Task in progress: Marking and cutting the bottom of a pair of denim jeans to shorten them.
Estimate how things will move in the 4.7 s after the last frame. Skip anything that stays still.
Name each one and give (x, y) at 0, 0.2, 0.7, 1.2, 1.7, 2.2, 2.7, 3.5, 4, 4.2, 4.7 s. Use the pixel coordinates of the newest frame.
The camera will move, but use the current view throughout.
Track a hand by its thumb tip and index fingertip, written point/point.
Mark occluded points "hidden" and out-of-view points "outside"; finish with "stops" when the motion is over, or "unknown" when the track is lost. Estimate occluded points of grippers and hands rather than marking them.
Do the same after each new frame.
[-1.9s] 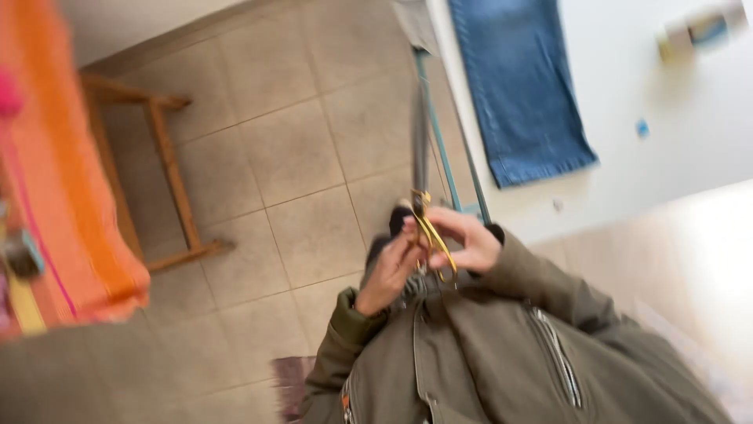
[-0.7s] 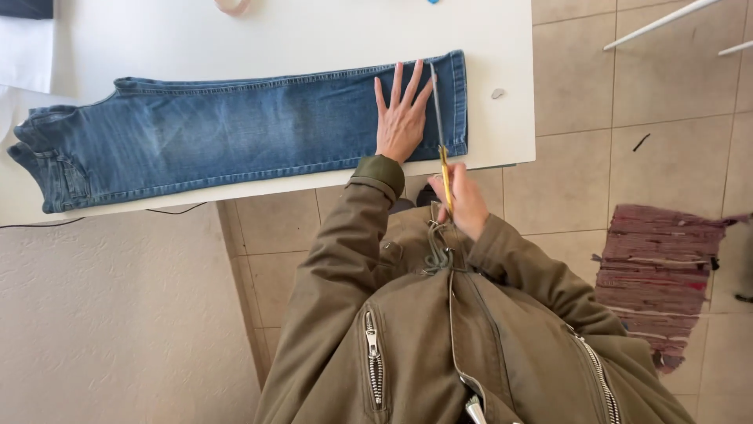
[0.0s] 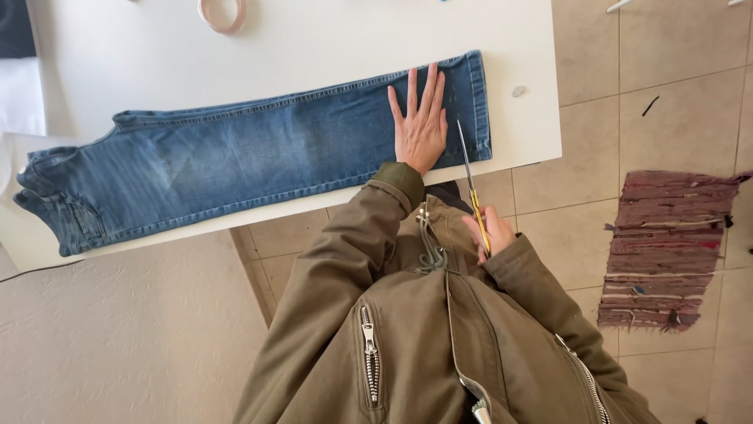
gold-handled scissors: (472, 191) (484, 220) (500, 242) (495, 246) (476, 209) (467, 183) (468, 185) (468, 180) (467, 183) (467, 182) (467, 176)
left hand: (442, 113)/(441, 73) (441, 111)/(440, 73) (427, 191)/(432, 181) (436, 176)/(445, 172) (456, 163)/(458, 173) stops
right hand: (466, 221)/(475, 223) (480, 249)/(485, 258) (498, 266)/(499, 280) (493, 269)/(494, 279) (472, 235)/(473, 243) (461, 212)/(462, 219) (462, 211)/(466, 224) (462, 206)/(464, 217) (459, 209)/(465, 222) (459, 209)/(464, 222) (458, 201)/(461, 214)

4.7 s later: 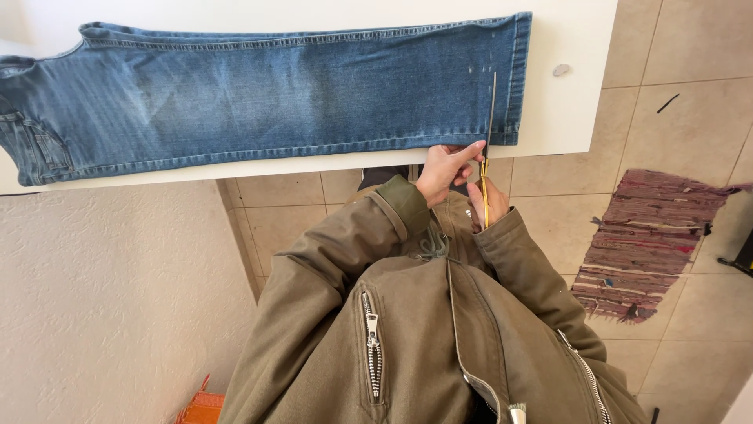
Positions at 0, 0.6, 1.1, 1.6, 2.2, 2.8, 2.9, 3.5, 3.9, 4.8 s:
gold-handled scissors: (486, 157) (485, 157) (486, 152) (485, 153) (486, 150) (491, 140) (490, 136) (490, 140) (493, 129) (494, 121)
right hand: (472, 183)/(472, 196) (471, 186)/(472, 194) (474, 187)/(474, 191) (474, 188)/(474, 193) (477, 185)/(475, 191) (481, 171)/(478, 182) (482, 165)/(477, 181) (481, 164)/(474, 181) (484, 156)/(468, 155) (487, 147)/(477, 163)

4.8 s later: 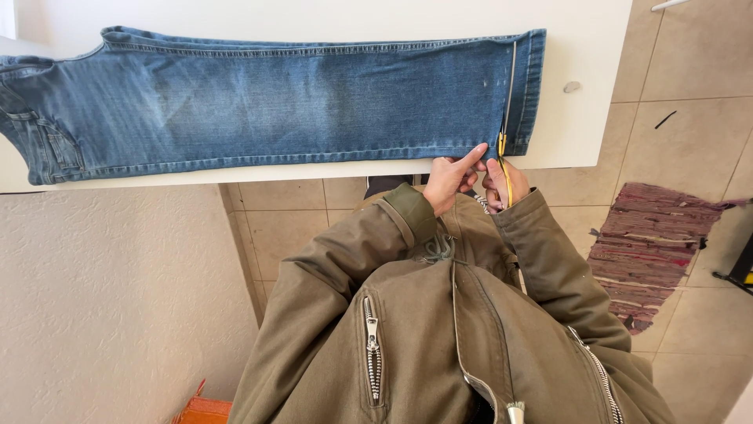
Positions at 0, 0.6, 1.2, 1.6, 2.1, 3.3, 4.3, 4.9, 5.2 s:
gold-handled scissors: (502, 134) (505, 123) (506, 125) (500, 135) (498, 134) (499, 113) (500, 113) (502, 96) (502, 102)
blue denim jeans: (268, 105) (268, 105) (268, 105) (261, 113) (258, 102) (258, 100) (258, 95) stops
left hand: (481, 148)/(481, 162) (481, 149)/(480, 166) (480, 143)/(478, 150) (496, 51)/(497, 38) (494, 42)/(489, 43) (496, 42)/(493, 42) (499, 40)/(498, 40) stops
right hand: (496, 159)/(485, 174) (498, 148)/(486, 169) (496, 155)/(490, 173) (490, 165)/(485, 177) (483, 166)/(487, 178) (483, 139)/(481, 147) (482, 141)/(481, 158) (490, 125)/(487, 140) (484, 132)/(490, 152)

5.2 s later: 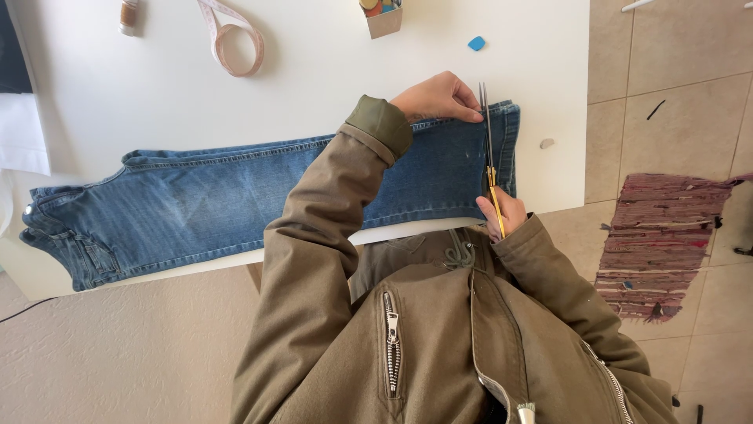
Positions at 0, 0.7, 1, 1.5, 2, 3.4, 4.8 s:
gold-handled scissors: (491, 166) (489, 156) (488, 154) (488, 151) (487, 146) (582, 37) (595, 32)
denim hem strip: hidden hidden hidden hidden hidden (453, 188) (529, 170)
left hand: (478, 120)/(477, 114) (478, 122)/(476, 117) (476, 122)/(473, 118) (478, 124)/(474, 121) (477, 125)/(473, 123) (435, 170)/(443, 167) (492, 130)/(504, 95)
right hand: (479, 196)/(487, 210) (477, 186)/(483, 198) (478, 186)/(485, 197) (477, 181)/(484, 195) (479, 184)/(485, 190) (557, 93)/(597, 45) (565, 185)/(593, 161)

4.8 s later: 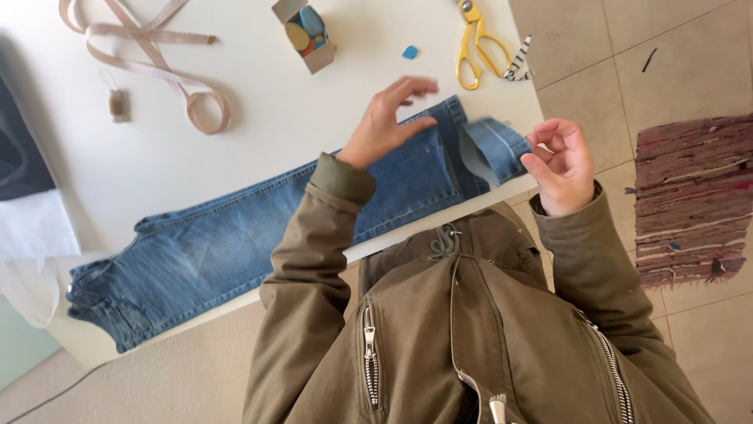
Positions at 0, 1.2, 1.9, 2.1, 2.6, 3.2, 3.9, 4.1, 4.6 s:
blue denim jeans: (273, 230) (273, 230) (273, 230) (273, 230) (273, 230) (295, 219) stops
denim hem strip: (494, 151) (493, 181) (489, 190) (491, 193) (402, 77) (395, 71) stops
left hand: (434, 123)/(436, 89) (479, 156)/(481, 179) (485, 178)/(495, 175) (487, 180)/(500, 177) (396, 75)/(403, 63) (434, 185)/(438, 187) (430, 191)/(435, 193) (448, 183)/(453, 181) (457, 190)/(460, 187)
right hand: (523, 157)/(543, 127) (539, 154)/(525, 157) (524, 168)/(511, 172) (525, 168)/(516, 171) (495, 171)/(497, 161) (458, 202)/(465, 196) (457, 204)/(464, 200) (457, 198)/(464, 191) (461, 198)/(459, 198)

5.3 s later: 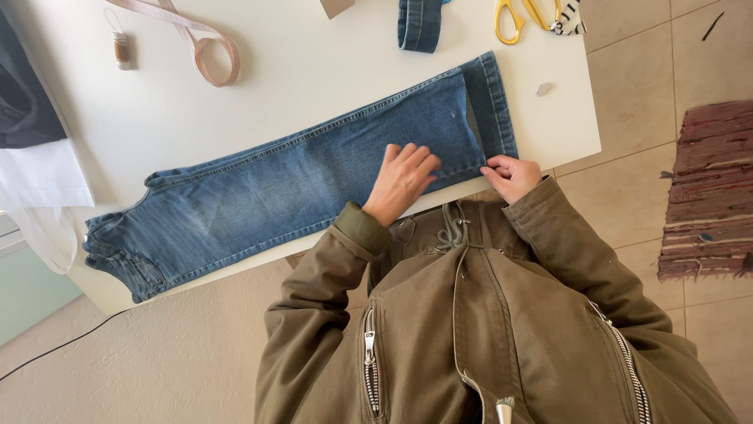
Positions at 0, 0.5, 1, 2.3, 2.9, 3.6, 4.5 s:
small grey tailor's chalk: (544, 88) (544, 88) (544, 88) (544, 88) (544, 88) (533, 93) (464, 110)
left hand: (432, 179)/(431, 171) (434, 188)/(444, 181) (425, 208)/(429, 205) (444, 94)/(447, 68) (466, 143)/(471, 101) (472, 161)/(468, 98) (421, 136)/(430, 110)
right hand: (484, 171)/(485, 168) (469, 186)/(478, 182) (467, 198)/(475, 193) (504, 164)/(522, 155) (481, 175)/(478, 158) (535, 103)/(534, 85) (467, 108)/(469, 102)

